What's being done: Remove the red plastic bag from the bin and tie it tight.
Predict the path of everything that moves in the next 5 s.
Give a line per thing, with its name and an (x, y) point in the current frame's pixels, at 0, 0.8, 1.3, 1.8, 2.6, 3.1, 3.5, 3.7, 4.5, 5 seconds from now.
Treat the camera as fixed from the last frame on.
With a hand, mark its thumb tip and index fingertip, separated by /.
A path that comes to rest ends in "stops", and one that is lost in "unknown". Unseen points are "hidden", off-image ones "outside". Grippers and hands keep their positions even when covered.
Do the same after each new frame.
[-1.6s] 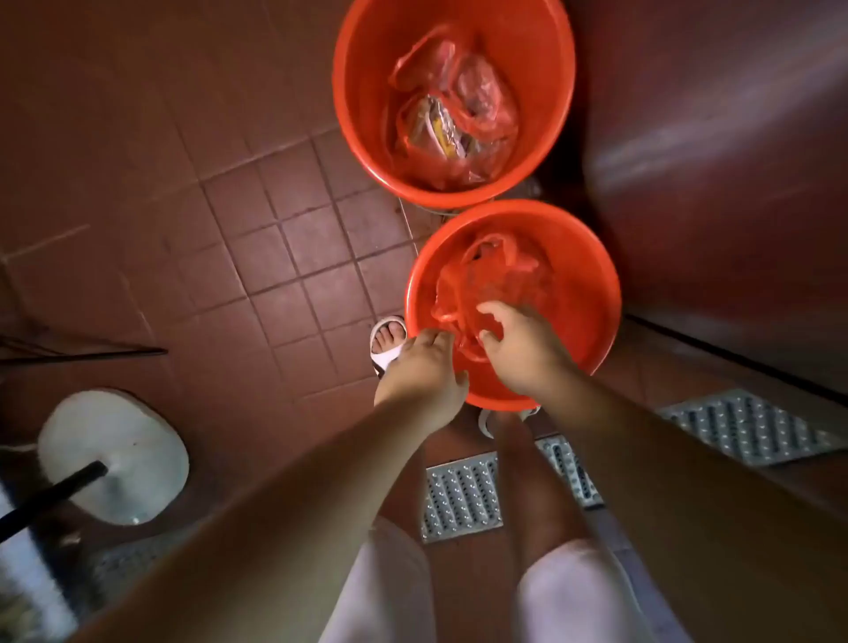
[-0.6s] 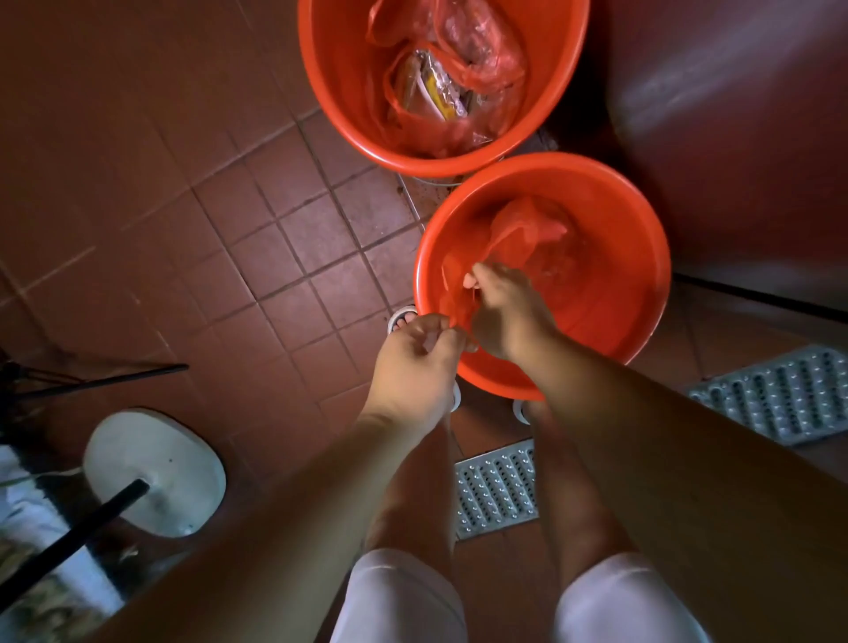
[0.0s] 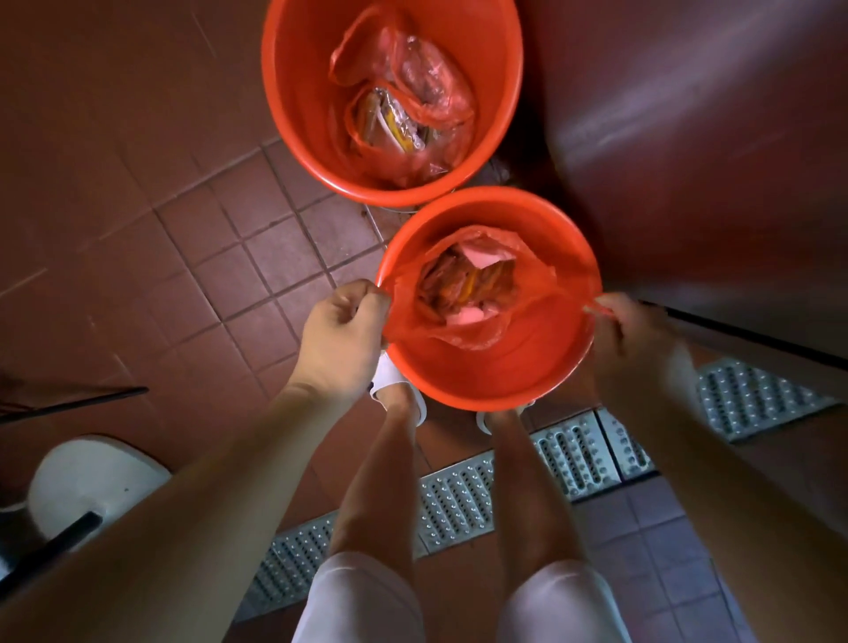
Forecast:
red plastic bag with food scraps: (469, 288) (521, 273) (514, 268) (505, 257) (498, 301) (488, 308) (485, 303) (487, 302) (517, 285) (498, 311)
left hand: (380, 299)/(376, 327) (547, 288)/(542, 296) (531, 278)/(520, 290) (519, 281)/(496, 295) (497, 284)/(502, 282) (494, 285)/(502, 290) (470, 275)/(481, 283) (467, 275)/(482, 282) (521, 299)/(509, 304) (504, 291)/(504, 283)
right hand: (602, 316)/(585, 312) (598, 270)/(579, 259) (516, 303)/(499, 280) (487, 326)/(475, 278) (504, 293)/(486, 310) (512, 289)/(509, 306) (514, 297)/(500, 303) (521, 297)/(497, 279) (534, 286)/(527, 261) (514, 283)/(504, 313)

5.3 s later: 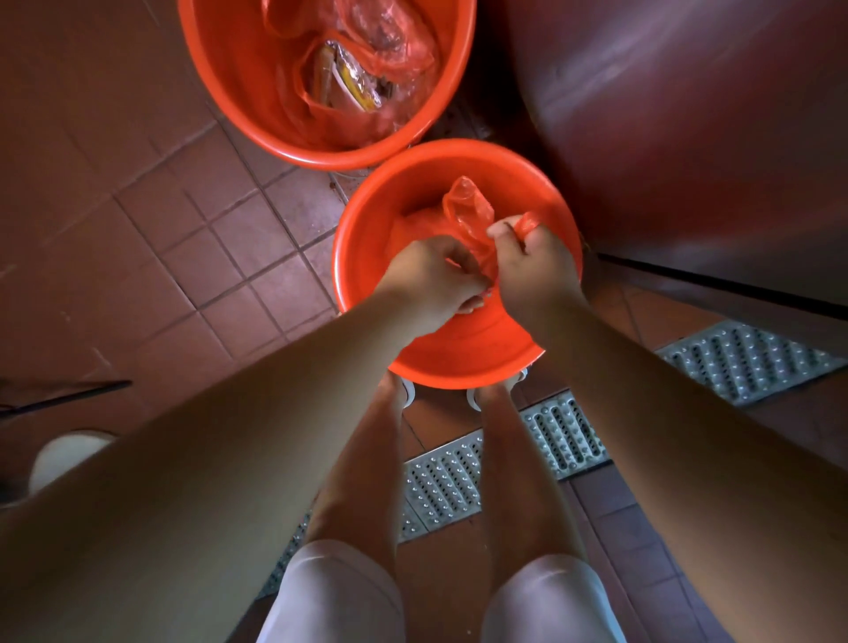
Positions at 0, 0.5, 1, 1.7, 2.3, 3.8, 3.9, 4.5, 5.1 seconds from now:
red plastic bag with food scraps: (464, 239) (463, 245) (451, 269) (448, 273) (452, 248) (460, 215) stops
left hand: (477, 285)/(475, 275) (470, 258)/(469, 250) (451, 239)/(455, 240) (290, 251)/(306, 253) (473, 285)/(486, 302) (72, 215)/(102, 202) (42, 187)/(78, 165) (107, 48)/(135, 40) outside
right hand: (500, 225)/(492, 233) (479, 253)/(474, 259) (477, 253)/(479, 265) (599, 328)/(604, 364) (512, 298)/(522, 346) (253, 190)/(264, 204) (218, 144)/(236, 165) (238, 55)/(253, 83) (278, 77)/(314, 68)

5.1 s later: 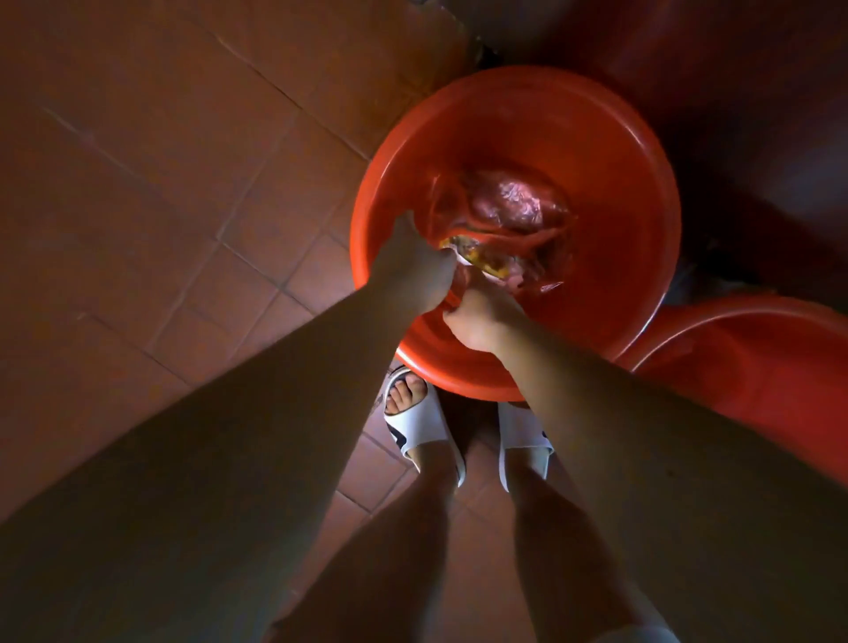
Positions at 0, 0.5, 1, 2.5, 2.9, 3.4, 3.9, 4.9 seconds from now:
red plastic bag with wrappers: (493, 236) (501, 248) (507, 254) (519, 269) (511, 266) (514, 274) (518, 281) (506, 273)
left hand: (447, 245)/(412, 210) (448, 224)/(450, 252) (534, 274)/(556, 301) (537, 237)/(500, 259) (508, 195)/(510, 191) (513, 291)/(512, 299) (529, 293)/(517, 271) (521, 301)/(511, 290)
right hand: (444, 309)/(462, 277) (586, 264)/(566, 288) (583, 308)/(558, 280) (545, 243)/(531, 236) (552, 264)/(509, 261) (556, 246)/(534, 264) (549, 277)/(551, 303) (538, 286)/(531, 285)

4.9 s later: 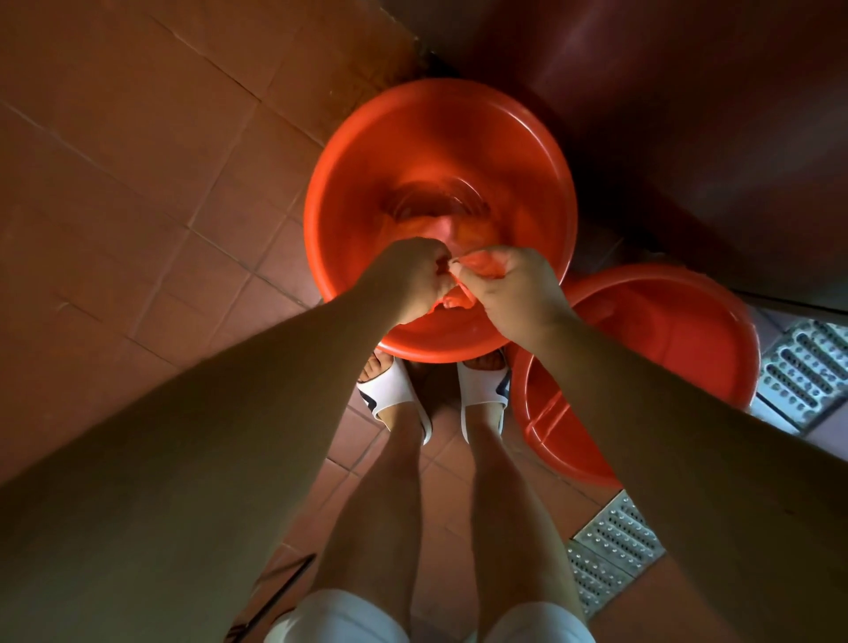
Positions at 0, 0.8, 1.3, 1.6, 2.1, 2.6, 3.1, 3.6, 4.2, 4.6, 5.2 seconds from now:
red plastic bag with food scraps: (616, 322) (616, 322) (616, 322) (616, 322) (616, 322) (616, 322) (616, 322) (616, 322) (698, 410) (698, 408) (653, 407)
red plastic bag with wrappers: (444, 252) (426, 257) (443, 245) (452, 241) (439, 253) (448, 263) (451, 275) (475, 283) (479, 280) (473, 275) (458, 287)
left hand: (450, 276)/(444, 267) (329, 253)/(318, 261) (395, 254)/(391, 256) (408, 205)/(418, 210) (432, 272)/(432, 290) (463, 276)/(455, 304) (461, 295)/(465, 314) (477, 331)/(487, 337) (490, 315)/(480, 316) (467, 303)/(456, 303) (453, 318)/(447, 323)
right hand: (456, 263)/(453, 263) (532, 282)/(529, 301) (538, 267)/(526, 270) (508, 234)/(493, 251) (487, 245)/(470, 245) (418, 358)/(415, 328) (537, 430)/(548, 439) (699, 417)/(720, 389) (688, 412)/(684, 409) (660, 394)/(653, 386) (652, 373)/(649, 356)

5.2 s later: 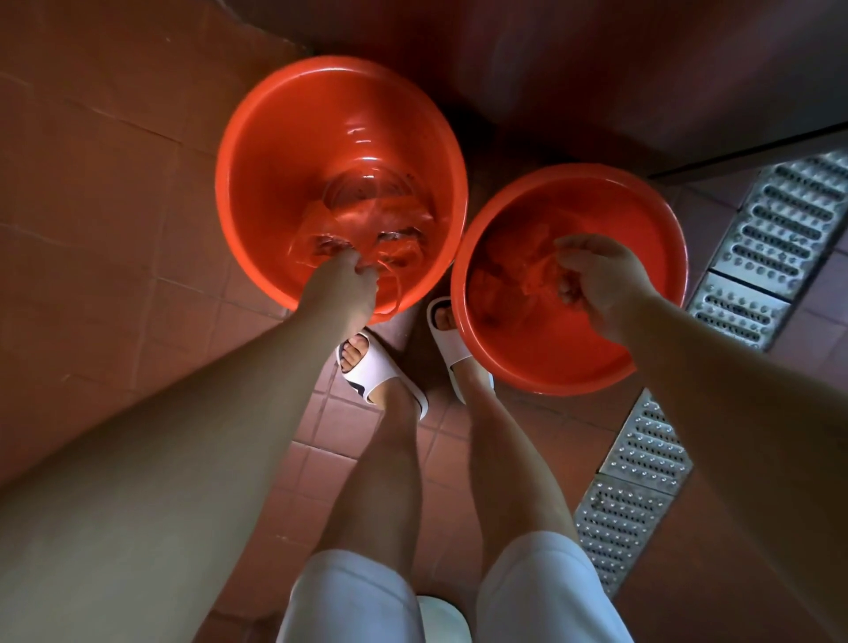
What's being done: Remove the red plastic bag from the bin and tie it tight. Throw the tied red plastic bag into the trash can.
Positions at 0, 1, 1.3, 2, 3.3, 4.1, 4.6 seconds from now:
red plastic bag with food scraps: (519, 272) (527, 267) (577, 273) hidden hidden hidden hidden
left hand: (366, 268)/(368, 276) (315, 192)/(330, 258) (268, 158)/(295, 257) unknown
right hand: (561, 263)/(555, 249) (598, 275)/(583, 292) (696, 263)/(663, 286) unknown

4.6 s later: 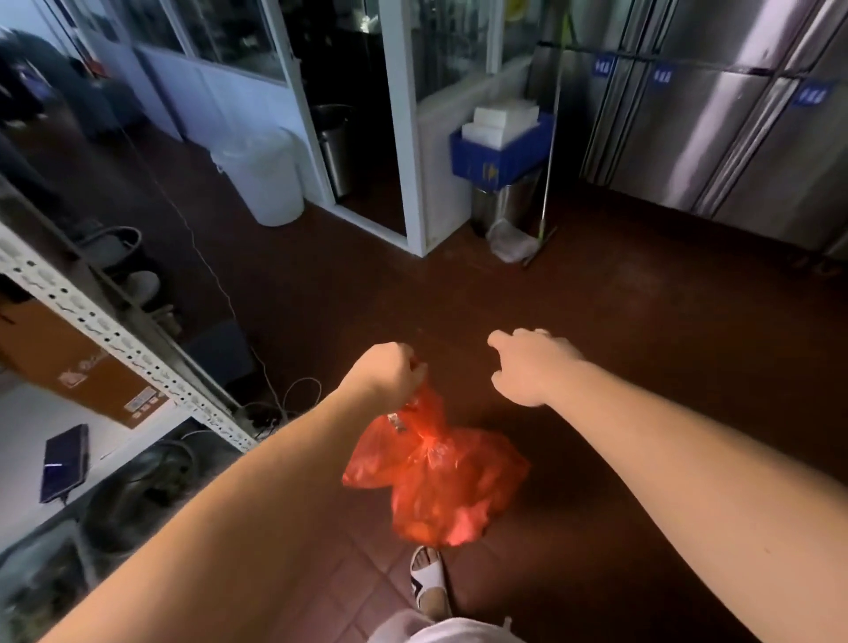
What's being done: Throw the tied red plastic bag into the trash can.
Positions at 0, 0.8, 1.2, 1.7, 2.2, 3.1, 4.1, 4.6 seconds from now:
red plastic bag with food scraps: (457, 488) (398, 273) (373, 210) (292, 184) (239, 148) (180, 118) (148, 97) (151, 96)
red plastic bag with wrappers: (380, 451) (351, 257) (327, 220) (271, 208) (222, 165) (158, 127) (125, 101) (130, 103)
left hand: (421, 364)/(405, 380) (366, 216)/(358, 224) (326, 177)/(319, 183) (268, 164)/(264, 172) (207, 133)/(206, 138) (156, 107)/(154, 112) (128, 85)/(125, 88) (144, 91)/(141, 94)
right hand: (499, 369)/(495, 345) (424, 207)/(422, 197) (375, 170)/(369, 166) (306, 151)/(304, 151) (258, 126)/(255, 127) (197, 95)/(205, 97) (178, 81)/(187, 83) (192, 94)/(205, 99)

